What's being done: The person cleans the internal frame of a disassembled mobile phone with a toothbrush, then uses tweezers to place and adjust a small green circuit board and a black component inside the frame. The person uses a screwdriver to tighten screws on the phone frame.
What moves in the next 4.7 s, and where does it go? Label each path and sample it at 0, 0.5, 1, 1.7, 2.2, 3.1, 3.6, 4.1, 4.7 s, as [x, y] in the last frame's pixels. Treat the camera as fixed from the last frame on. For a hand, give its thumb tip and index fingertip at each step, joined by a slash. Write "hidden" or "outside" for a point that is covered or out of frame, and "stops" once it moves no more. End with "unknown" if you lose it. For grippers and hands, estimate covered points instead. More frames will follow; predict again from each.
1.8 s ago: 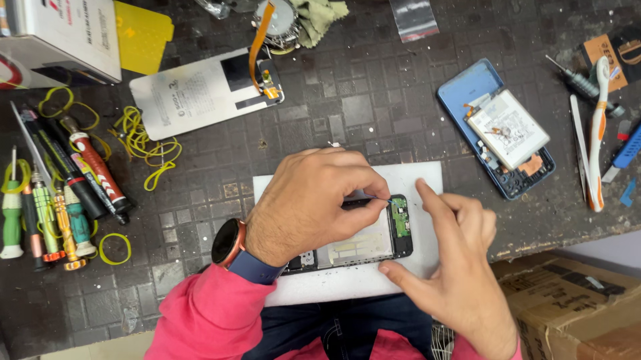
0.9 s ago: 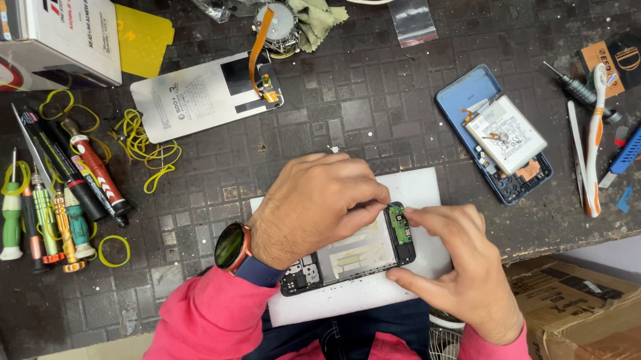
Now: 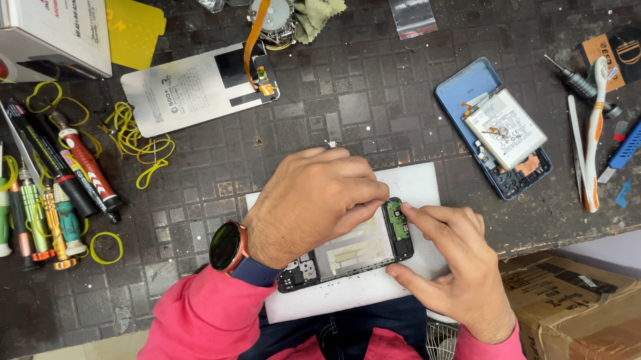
left hand: [377, 207]/[378, 196] [377, 209]/[380, 195] [376, 209]/[379, 196] [377, 206]/[376, 197] [376, 206]/[374, 197] [372, 208]/[372, 203] [369, 211]/[365, 206] [373, 214]/[377, 199] [372, 214]/[373, 205]
right hand: [389, 268]/[409, 209] [389, 271]/[398, 213] [385, 269]/[396, 210] [392, 260]/[409, 219] [400, 258]/[399, 215] [405, 251]/[400, 212] [404, 253]/[394, 205] [404, 249]/[392, 206] [403, 249]/[407, 206]

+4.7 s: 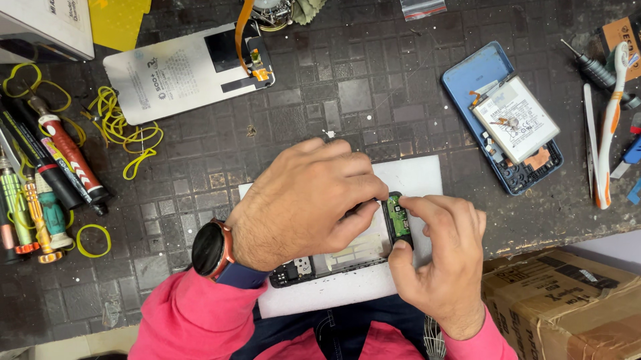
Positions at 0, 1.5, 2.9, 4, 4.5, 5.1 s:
metal tweezers: [590, 139] [594, 139] hidden [484, 215] stops
right hand: [402, 244]/[408, 201] [595, 190]/[605, 186] [623, 204]/[627, 190] [421, 210]/[430, 201] [415, 207]/[425, 199] [419, 205]/[426, 197]

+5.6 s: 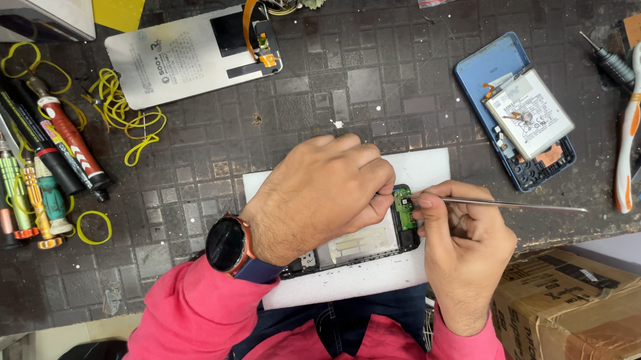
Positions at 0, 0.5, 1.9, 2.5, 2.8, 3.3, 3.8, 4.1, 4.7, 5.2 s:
metal tweezers: [496, 204] [494, 201] [492, 200] [493, 200] [494, 201] [495, 202] [434, 239] [419, 234] [424, 237] [426, 233]
left hand: [389, 198]/[372, 188] [386, 199]/[373, 189] [387, 193]/[372, 184] [386, 188]/[370, 180] [387, 185]/[370, 180] [386, 185]/[371, 177] [385, 188]/[370, 180] [386, 189]/[370, 181] stops
right hand: [423, 195]/[435, 189] [422, 195]/[434, 188] [420, 194]/[433, 188] [420, 194]/[432, 188] [420, 194]/[433, 188] [422, 195]/[436, 187] [447, 233]/[429, 203] [430, 228]/[401, 195] [431, 228]/[404, 195] [435, 228]/[413, 196]

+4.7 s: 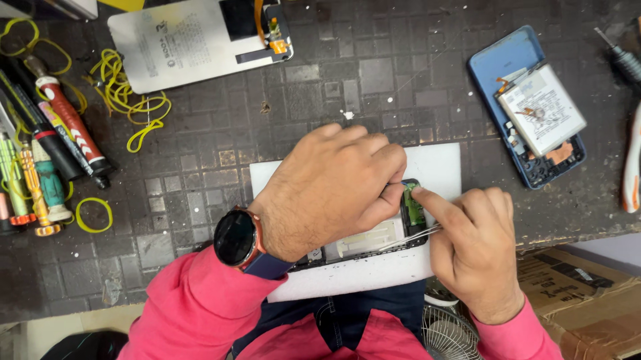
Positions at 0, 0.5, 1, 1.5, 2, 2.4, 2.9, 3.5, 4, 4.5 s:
metal tweezers: [435, 229] [437, 225] [440, 223] [435, 221] [431, 223] [458, 227] [552, 203] [491, 178] [487, 180] [483, 184]
left hand: [396, 183]/[382, 174] [396, 183]/[385, 171] [398, 193]/[400, 180] [395, 192]/[380, 187] [393, 192]/[384, 183] [388, 194]/[380, 187] [387, 195]/[380, 185] [384, 199]/[374, 183] [380, 196]/[371, 181] [379, 197]/[364, 183]
right hand: [441, 220]/[417, 186] [446, 220]/[425, 187] [449, 220]/[430, 188] [444, 220]/[422, 181] [437, 220]/[409, 182] [452, 210]/[445, 186] [487, 190]/[482, 175] [429, 176]/[445, 169] [427, 178]/[441, 172] [418, 180]/[432, 171]

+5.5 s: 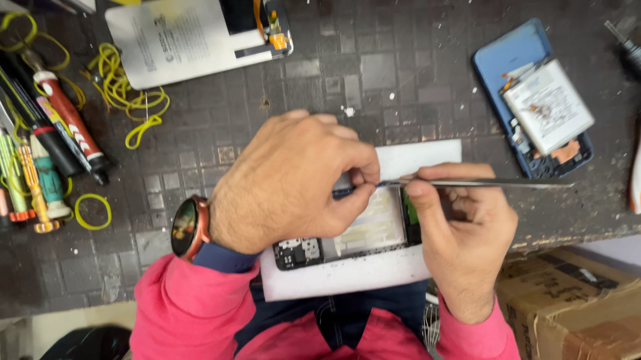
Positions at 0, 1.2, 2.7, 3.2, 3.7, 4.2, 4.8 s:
metal tweezers: [477, 182] [471, 182] [472, 171] [473, 172] [498, 172] [486, 172] [497, 172]
right hand: [414, 184]/[430, 175] [403, 183]/[419, 174] [415, 176]/[426, 164] [413, 176]/[425, 166] [434, 168]/[447, 167] [427, 170]/[438, 165] [436, 169]/[449, 168]

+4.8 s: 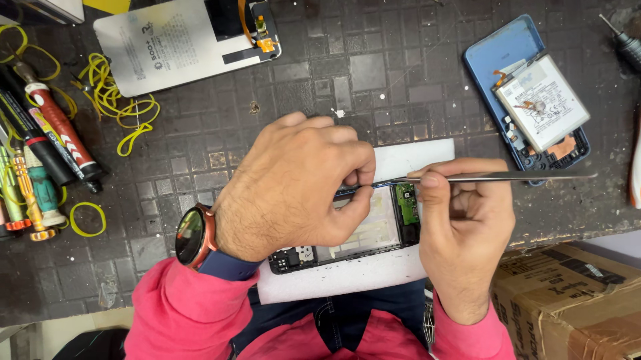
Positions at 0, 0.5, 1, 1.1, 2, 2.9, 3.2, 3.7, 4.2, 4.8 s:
metal tweezers: [491, 176] [489, 176] [488, 177] [488, 178] [509, 174] [595, 219] [607, 200] [638, 135] stops
left hand: [361, 190]/[350, 183] [361, 191]/[350, 184] [361, 190]/[350, 185] [361, 190]/[352, 184] [367, 208]/[381, 188] [393, 186]/[399, 164] [388, 189]/[386, 170] [385, 192]/[383, 175] [384, 186]/[378, 176] [379, 191]/[376, 176]
right hand: [430, 173]/[443, 172] [427, 173]/[440, 170] [425, 172]/[437, 169] [422, 174]/[435, 171] [459, 175]/[459, 180] [591, 221]/[569, 249] [626, 216]/[581, 191] outside [578, 203]/[596, 199] [533, 207]/[582, 199]

